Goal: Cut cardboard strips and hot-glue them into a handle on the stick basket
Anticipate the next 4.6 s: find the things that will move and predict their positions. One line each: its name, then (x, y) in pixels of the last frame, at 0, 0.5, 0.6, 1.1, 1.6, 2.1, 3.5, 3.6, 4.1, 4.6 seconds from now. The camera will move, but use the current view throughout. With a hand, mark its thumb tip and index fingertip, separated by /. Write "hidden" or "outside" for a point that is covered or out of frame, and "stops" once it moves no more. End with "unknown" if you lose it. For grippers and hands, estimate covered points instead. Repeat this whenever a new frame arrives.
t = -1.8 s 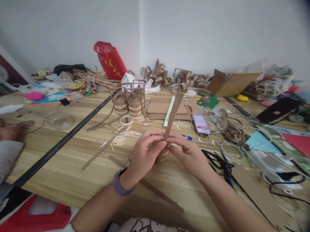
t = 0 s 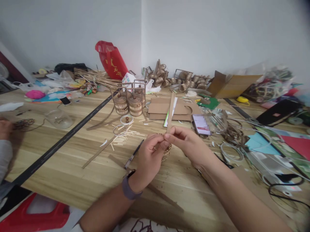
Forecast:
round stick basket with cardboard base: (165, 154) (165, 154) (165, 154) (165, 154) (165, 154) (165, 154) (165, 154) (165, 154) (165, 154) (156, 159)
round stick ring: hidden (166, 145) (166, 145) (161, 149) (160, 149) (167, 132) (161, 137) stops
left hand: (169, 139)/(171, 144) (165, 135)/(167, 142) (166, 135)/(167, 142) (162, 134)/(161, 147) (156, 133)/(154, 146) (157, 134)/(154, 146) (158, 128)/(152, 137) stops
right hand: (163, 134)/(169, 141) (166, 129)/(165, 133) (165, 134)/(164, 131) (169, 147)/(167, 142) (165, 166)/(161, 149) (167, 139)/(170, 138) (169, 192)/(166, 193) (172, 192)/(169, 195) (177, 185)/(177, 184) (163, 168)/(163, 164)

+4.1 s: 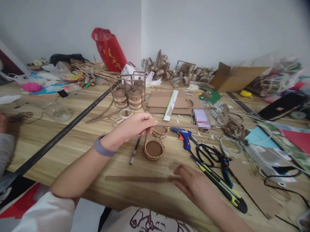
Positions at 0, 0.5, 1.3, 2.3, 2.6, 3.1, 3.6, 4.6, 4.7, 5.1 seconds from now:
bent cardboard handle strip: (164, 124) (163, 124) (165, 128) (165, 127) (164, 126) (163, 126) (162, 126) (163, 124) (163, 124) (176, 124)
left hand: (157, 122)/(151, 129) (157, 122)/(153, 129) (157, 124)/(152, 133) (160, 123)/(144, 132) (158, 124)/(143, 133) (156, 125)/(147, 133) (153, 125)/(142, 135) (155, 124)/(147, 132) (155, 124)/(147, 131) (172, 123)/(165, 133)
right hand: (175, 175)/(175, 175) (162, 160)/(162, 156) (186, 131)/(188, 141) (184, 127)/(189, 138) (184, 125)/(192, 136) (182, 124)/(191, 134) (180, 125)/(182, 134) (185, 124)/(181, 134) (185, 124)/(181, 134) (184, 122)/(185, 131)

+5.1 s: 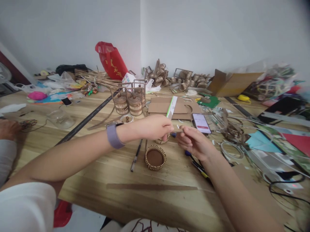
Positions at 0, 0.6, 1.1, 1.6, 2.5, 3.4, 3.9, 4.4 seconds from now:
bent cardboard handle strip: (175, 130) (173, 134) (178, 137) (184, 141) hidden hidden hidden (168, 125)
long straight cardboard strip: (152, 187) (152, 187) (152, 187) (152, 187) (152, 187) (169, 204) (191, 121) (185, 121)
left hand: (172, 129)/(165, 139) (172, 130)/(164, 138) (171, 134)/(163, 143) (181, 139)/(173, 147) (185, 140)/(183, 140) (178, 139)/(179, 141) (177, 140)/(177, 141) (167, 139)/(163, 117)
right hand: (182, 128)/(184, 137) (162, 167)/(160, 168) (191, 134)/(184, 143) (184, 140)/(186, 149) (187, 142)/(184, 149) (205, 194)/(205, 196) (176, 156)/(175, 154) (171, 154)/(172, 153)

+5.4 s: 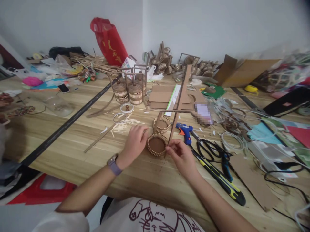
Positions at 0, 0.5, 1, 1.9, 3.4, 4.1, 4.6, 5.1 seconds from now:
bent cardboard handle strip: (170, 111) (170, 111) (170, 111) (170, 111) (170, 111) (177, 96) (177, 102) (177, 102)
long straight cardboard strip: (178, 106) (185, 110) (185, 114) (193, 119) (186, 124) (200, 118) (191, 122) (201, 108)
left hand: (148, 134)/(151, 132) (162, 155)/(160, 157) (160, 154)/(159, 158) (161, 155)/(161, 158) (154, 140)/(159, 139) (165, 110)/(180, 105) (151, 136)/(157, 138) (156, 152)/(158, 153)
right hand: (165, 146)/(168, 146) (163, 150)/(165, 149) (189, 143)/(189, 140) (188, 141)/(189, 139) (163, 149)/(166, 151) (164, 150)/(166, 152) (161, 150)/(165, 151) (161, 148)/(162, 150)

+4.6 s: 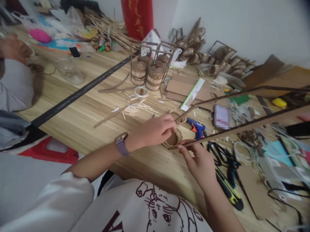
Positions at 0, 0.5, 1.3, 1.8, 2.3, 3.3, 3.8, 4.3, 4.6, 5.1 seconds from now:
long straight cardboard strip: (242, 127) (251, 112) (205, 121) (283, 144) (281, 192) (263, 163) (261, 150) (268, 126) (228, 122) (186, 115)
left hand: (171, 128)/(176, 132) (167, 144)/(168, 145) (170, 148)/(168, 148) (168, 147)/(169, 151) (168, 147)/(168, 148) (167, 146)/(166, 149) (166, 146)/(169, 147) (172, 151)/(167, 148) (172, 150)/(166, 149) (169, 148)/(167, 148)
right hand: (179, 145)/(180, 146) (178, 143)/(178, 144) (178, 142)/(176, 145) (202, 150)/(206, 143) (284, 183)/(259, 193) (220, 154)/(214, 173) (203, 148)/(204, 168) (194, 139)/(196, 149) (194, 139)/(192, 135) (205, 145)/(202, 147)

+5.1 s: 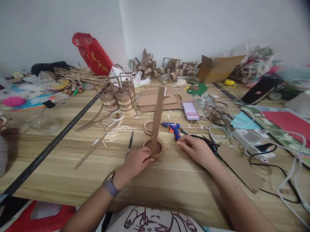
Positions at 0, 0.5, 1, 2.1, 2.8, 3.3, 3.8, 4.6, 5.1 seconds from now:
long straight cardboard strip: (157, 122) (141, 116) (141, 112) (147, 113) (155, 111) (167, 112) (172, 103) (145, 89) (173, 95)
blue hot glue gun: (173, 129) (173, 129) (173, 129) (173, 127) (182, 120) (192, 142) (187, 148) (189, 151) (180, 171)
left hand: (153, 159)/(152, 159) (151, 158)/(153, 159) (150, 159)/(152, 160) (153, 159)/(153, 158) (154, 158)/(153, 158) (157, 157)/(153, 158) (157, 157)/(153, 158) (146, 151)/(146, 154) (150, 156)/(148, 155)
right hand: (177, 142)/(178, 145) (166, 147)/(165, 149) (152, 155)/(153, 156) (172, 130)/(176, 132) (183, 128)/(183, 127) (184, 149)/(184, 148) (178, 154)/(180, 153) (180, 157)/(182, 158) (173, 172)/(175, 173)

